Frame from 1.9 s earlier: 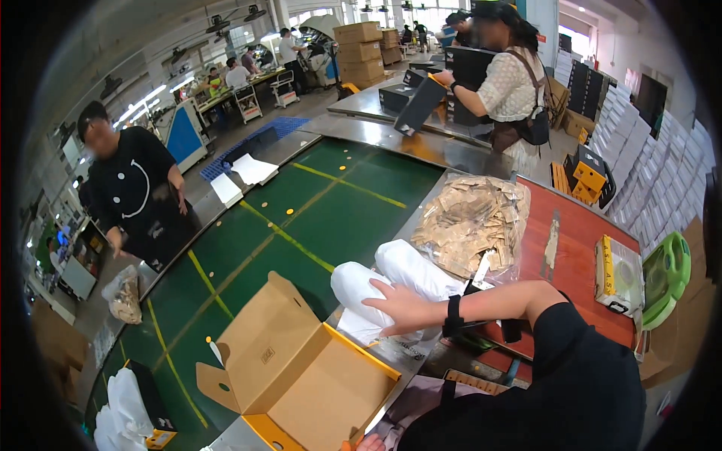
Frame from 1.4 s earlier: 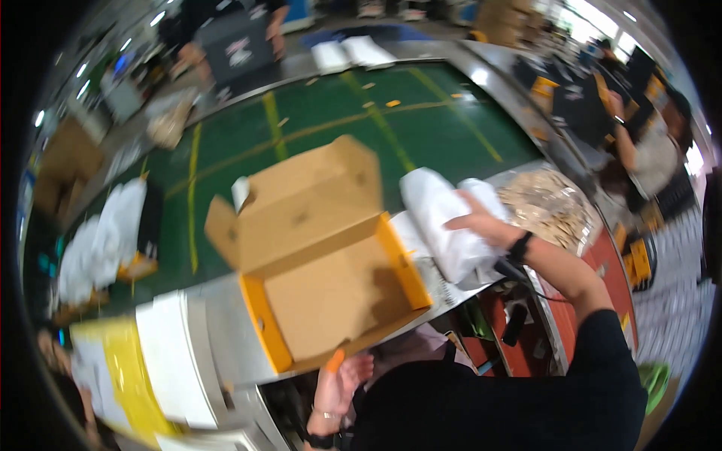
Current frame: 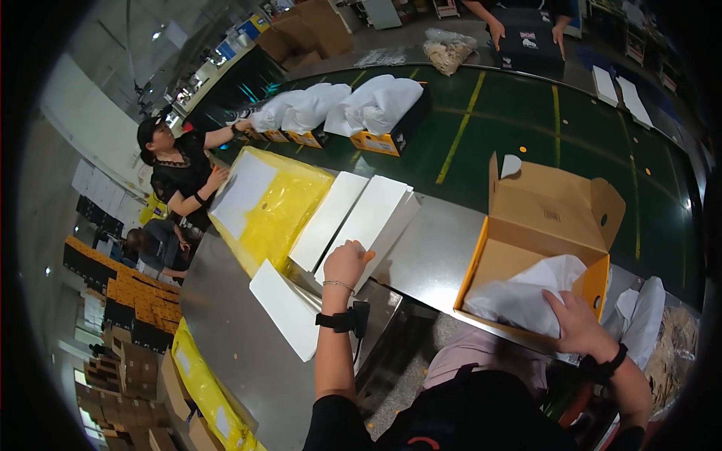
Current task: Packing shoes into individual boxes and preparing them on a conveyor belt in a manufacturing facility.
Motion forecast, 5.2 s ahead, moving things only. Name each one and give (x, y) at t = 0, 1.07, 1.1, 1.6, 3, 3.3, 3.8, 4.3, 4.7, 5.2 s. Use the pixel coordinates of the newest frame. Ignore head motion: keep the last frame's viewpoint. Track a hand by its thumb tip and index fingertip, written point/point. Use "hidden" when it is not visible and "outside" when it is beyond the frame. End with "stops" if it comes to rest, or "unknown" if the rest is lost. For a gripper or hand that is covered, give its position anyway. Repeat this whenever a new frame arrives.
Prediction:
black and orange shoebox: (536, 262) (536, 262) (536, 262) (536, 262) (561, 259) (566, 260) (561, 256) (560, 254) (566, 248) (564, 275)
shoe wrapped in white tissue: (525, 300) (565, 325) stops
shoe wrapped in white tissue: (643, 321) (637, 326) (637, 327) (635, 202) (576, 268) (576, 268) (576, 268) (576, 268) (576, 268) hidden
white paper divider sheet: (367, 225) (561, 280) (562, 279) hidden hidden hidden hidden hidden hidden hidden
small brown desiccant packet: hidden hidden hidden hidden hidden (654, 371) (644, 330) (566, 297) (566, 297) hidden
left hand: (370, 257)/(358, 255) (522, 288)/(515, 282) (522, 289)/(515, 283) (589, 272)/(582, 222) (506, 274)/(521, 229) (513, 276)/(516, 247) (504, 273)/(510, 252) (507, 275)/(512, 254) (513, 273)/(518, 250) (514, 265)/(488, 243)
right hand: (552, 341)/(548, 294) (632, 326)/(656, 308) (634, 325)/(656, 309) (615, 307)/(647, 220) (643, 380)/(652, 375) (643, 379)/(654, 371) (644, 341)/(644, 331) (637, 258)/(640, 248) (636, 215)/(614, 206) (607, 312)/(647, 279)

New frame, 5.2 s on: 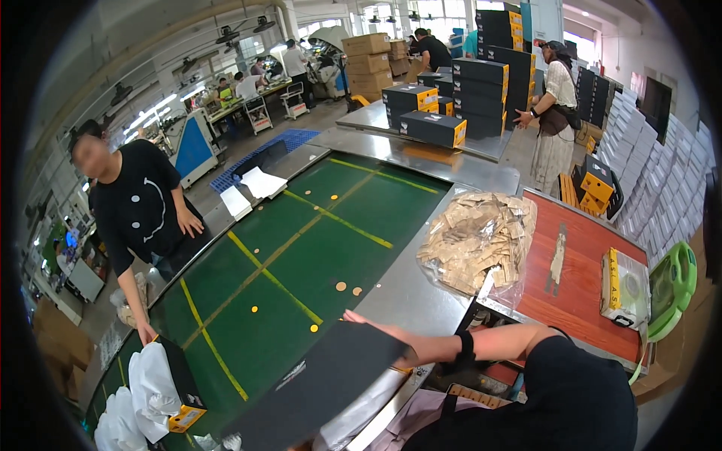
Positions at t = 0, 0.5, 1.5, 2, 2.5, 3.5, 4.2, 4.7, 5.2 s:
black and orange shoebox: (322, 389) (340, 402) (327, 393) (311, 377) (303, 385) (319, 390) (365, 267) (458, 152) (458, 152)
left hand: (293, 434)/(269, 440) outside outside/(279, 450) (268, 424)/(256, 423) (247, 425)/(250, 434) (263, 450)/(272, 438) (252, 443)/(253, 426) unknown
right hand: (372, 359)/(353, 314) (422, 346)/(404, 334) (384, 312)/(360, 305) (352, 311)/(335, 301) (355, 320)/(340, 315) (380, 371)/(373, 354) (439, 266)/(405, 239) (412, 334)/(376, 315) (379, 385)/(339, 350)

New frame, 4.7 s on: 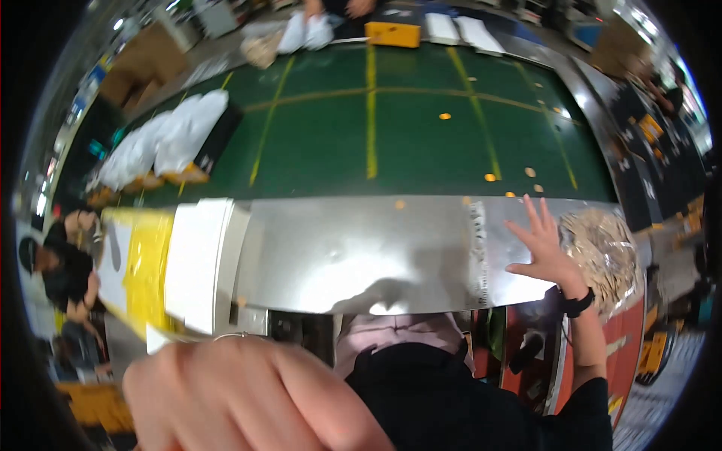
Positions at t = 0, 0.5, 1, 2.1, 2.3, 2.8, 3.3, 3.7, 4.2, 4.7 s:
black and orange shoebox: (205, 152) (205, 152) (205, 152) hidden hidden hidden hidden (411, 163) (412, 254) (357, 238)
shoe wrapped in white tissue: (171, 133) (171, 133) (171, 133) hidden hidden hidden hidden (371, 99) (348, 172) (327, 217)
shoe wrapped in white tissue: (194, 130) (194, 130) (194, 130) hidden hidden hidden hidden (403, 138) (404, 214) (395, 253)
right hand: (513, 271)/(509, 226) (440, 278)/(441, 217) (438, 280)/(442, 218) (423, 287)/(418, 223) (426, 287)/(423, 222) (420, 284)/(420, 221) (407, 276)/(408, 217) (409, 279)/(418, 209) (418, 263)/(434, 202) (417, 271)/(430, 241)

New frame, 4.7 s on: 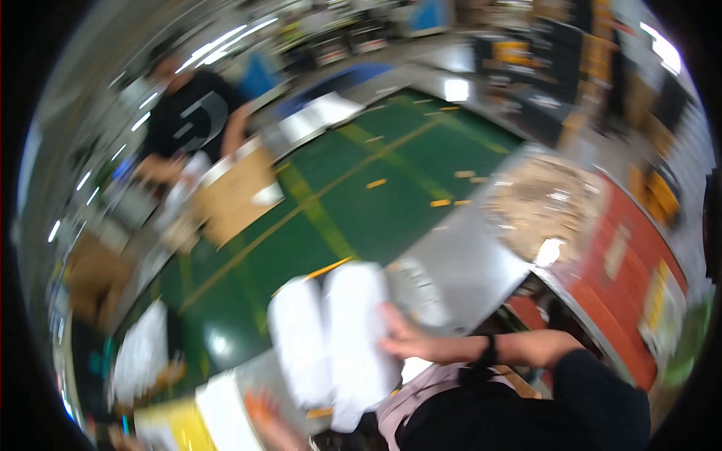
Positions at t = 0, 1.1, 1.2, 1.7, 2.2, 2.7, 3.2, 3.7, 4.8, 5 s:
black and orange shoebox: (329, 344) (340, 337) (345, 334) (343, 333) (334, 327) (355, 285) (337, 271) (309, 255) (339, 332) (346, 336)
shoe wrapped in white tissue: (300, 342) (425, 291) (405, 302) (405, 302) (405, 302) (405, 302) (405, 302) (405, 302) (431, 273) (366, 293)
shoe wrapped in white tissue: (361, 338) (480, 243) (462, 255) (493, 279) stops
left hand: (267, 399)/(260, 388) (354, 346)/(318, 327) (310, 354)/(282, 347) (349, 380)/(305, 363) (371, 313)/(380, 284) (270, 344)/(270, 338) (239, 325)/(236, 313) (333, 370)/(348, 361) (376, 386)/(402, 389) (384, 391)/(404, 391)
right hand: (383, 341)/(388, 310) (498, 246)/(492, 225) (477, 282)/(471, 244) (424, 343)/(395, 319) (398, 315)/(338, 244) (472, 212)/(448, 196) (439, 254)/(423, 222) (360, 237)/(339, 177) (451, 274)/(438, 250) (410, 307)/(374, 255)

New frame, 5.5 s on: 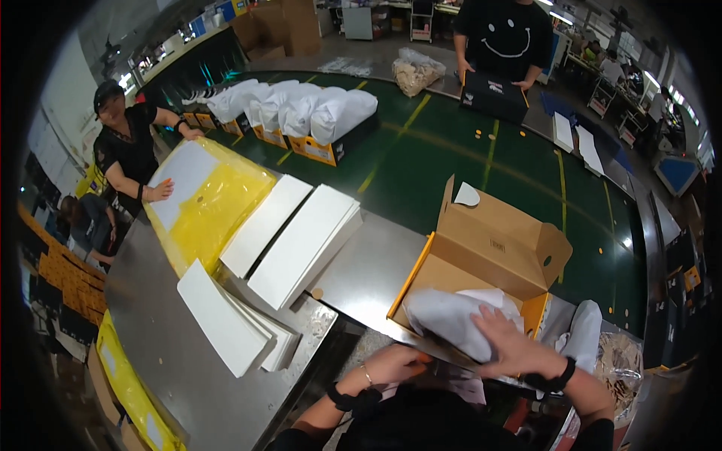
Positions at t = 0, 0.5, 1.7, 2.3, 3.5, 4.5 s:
black and orange shoebox: (479, 276) (479, 276) (479, 276) (479, 276) (479, 276) (499, 290)
shoe wrapped in white tissue: (457, 319) (467, 305) (489, 334) (489, 334) (462, 331) (489, 338)
shoe wrapped in white tissue: (583, 335) (583, 335) (584, 347) (582, 335) (513, 247) (500, 291)
white paper divider sheet: (302, 245) (311, 232) (472, 300) (517, 295) (502, 299) hidden
left hand: (421, 364)/(425, 351) (309, 266)/(294, 260) (444, 299)/(441, 296) (492, 308)/(501, 264) (444, 276)/(475, 197) (435, 307)/(448, 266)
right hand: (483, 368)/(476, 321) (496, 347)/(491, 298) (559, 346)/(583, 322) (593, 338)/(589, 320) (460, 329)/(457, 308) (579, 416)/(588, 404)

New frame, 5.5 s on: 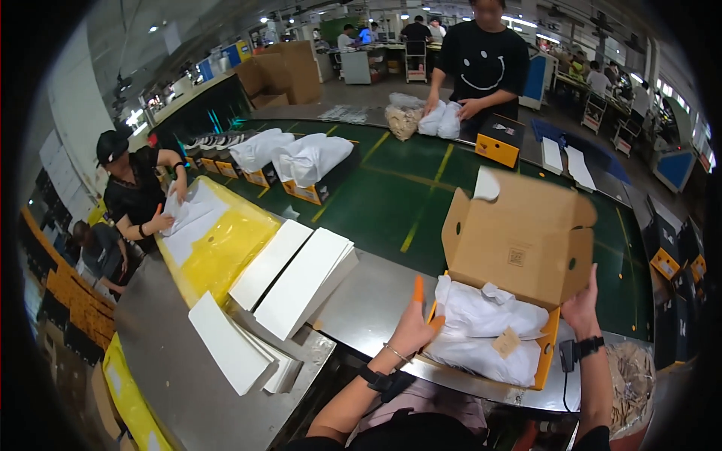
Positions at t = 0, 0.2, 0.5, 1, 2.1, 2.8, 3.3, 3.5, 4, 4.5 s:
black and orange shoebox: (502, 299) (502, 315) (496, 336) (488, 336) (524, 302) (511, 310) (511, 323) (468, 313) (627, 294) (672, 347)
left hand: (438, 314)/(417, 279) (460, 286)/(416, 243) (437, 323)/(438, 302) (440, 294)/(441, 269) (497, 287)/(466, 277) (448, 290)/(439, 291) (457, 310)/(464, 300) (425, 303)/(435, 293) (411, 308)/(411, 304) (469, 359)/(475, 336)
right hand: (594, 263)/(566, 258) (614, 290)/(606, 262) (556, 391)/(573, 365) (576, 341)/(581, 314) (615, 298)/(600, 287) (612, 303)/(598, 287) (547, 356)/(566, 327) (510, 344)/(515, 286) (649, 334)/(665, 300) (523, 436)/(528, 422)

